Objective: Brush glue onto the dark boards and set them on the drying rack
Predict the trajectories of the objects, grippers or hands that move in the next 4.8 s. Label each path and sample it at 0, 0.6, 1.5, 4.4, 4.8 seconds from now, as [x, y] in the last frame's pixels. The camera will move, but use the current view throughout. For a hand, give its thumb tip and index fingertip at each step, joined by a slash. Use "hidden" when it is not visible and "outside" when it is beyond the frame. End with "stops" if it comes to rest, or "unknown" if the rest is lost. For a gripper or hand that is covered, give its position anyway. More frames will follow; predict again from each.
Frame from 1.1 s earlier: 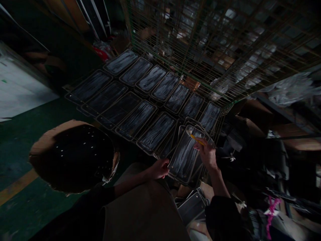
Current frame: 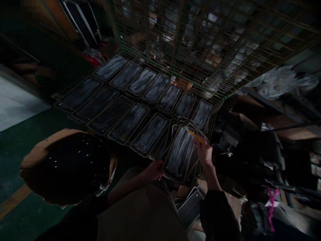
yellow-handled glue brush: [196, 136] [192, 172] [199, 178] hidden [203, 143]
dark rounded board with pale edge: [181, 153] [181, 152] [182, 152] [77, 93] [77, 93]
left hand: [165, 173]/[163, 171] [165, 173]/[163, 171] [172, 175]/[166, 173] unknown
right hand: [198, 140]/[196, 136] [196, 181]/[191, 174] [203, 188]/[201, 179] unknown

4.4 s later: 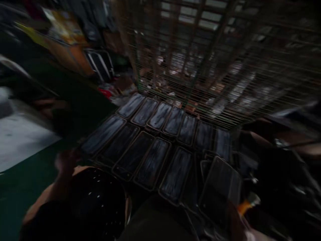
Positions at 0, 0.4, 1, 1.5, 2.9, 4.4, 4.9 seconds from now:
yellow-handled glue brush: hidden [254, 196] [246, 188] outside [235, 207] [241, 230] [247, 238]

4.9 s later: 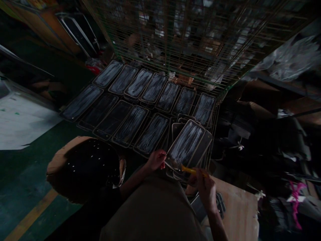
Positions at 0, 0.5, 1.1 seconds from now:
yellow-handled glue brush: [189, 170] [209, 141] [201, 129]
right hand: [197, 171]/[193, 170] [215, 146]/[211, 144] [205, 133]/[202, 130]

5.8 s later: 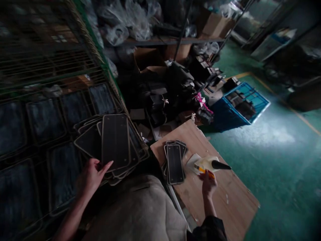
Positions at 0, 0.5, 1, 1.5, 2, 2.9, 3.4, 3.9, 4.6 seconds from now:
yellow-handled glue brush: [205, 171] [208, 171] [205, 173] [210, 175] [188, 167] [105, 137] [92, 124] [95, 172] [73, 124]
dark rounded board with pale edge: [115, 142] [117, 143] [116, 144] [115, 143] [115, 144] [89, 153] [90, 153] [88, 151] [86, 153]
left hand: [111, 162]/[100, 162] [115, 162]/[102, 168] [111, 164]/[101, 169] [112, 165]/[102, 168] [111, 162]/[104, 168] [84, 176]/[85, 179] [85, 177]/[87, 183] [85, 179]/[87, 182] [82, 181]/[85, 185]

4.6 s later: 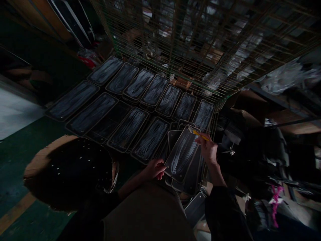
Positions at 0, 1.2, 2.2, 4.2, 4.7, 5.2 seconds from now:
yellow-handled glue brush: [199, 134] [199, 138] [190, 187] hidden hidden [200, 169]
dark rounded board with pale edge: [182, 153] [181, 153] [184, 153] [184, 146] [116, 119] [115, 120]
left hand: [168, 168]/[164, 169] [167, 166]/[164, 169] [168, 168]/[164, 170] [159, 144]/[165, 136] [90, 129]/[96, 128] [91, 135]/[91, 133]
right hand: [201, 137]/[199, 135] [200, 144]/[197, 140] [194, 196]/[188, 184] unknown

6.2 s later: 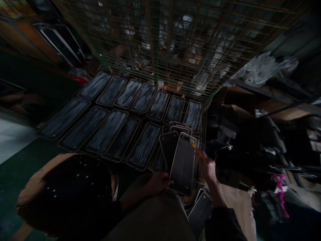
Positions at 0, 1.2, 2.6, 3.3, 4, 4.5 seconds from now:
yellow-handled glue brush: [197, 149] [180, 191] [176, 163] [187, 143] [189, 156] [190, 167]
dark rounded board with pale edge: [183, 163] [177, 159] [175, 159] stops
left hand: [172, 180]/[167, 185] [161, 173]/[158, 175] [158, 171]/[156, 173] stops
right hand: [197, 154]/[194, 150] [183, 196]/[178, 190] [184, 159]/[182, 159] [194, 143]/[191, 144] [192, 161]/[190, 158] [195, 171]/[193, 169]

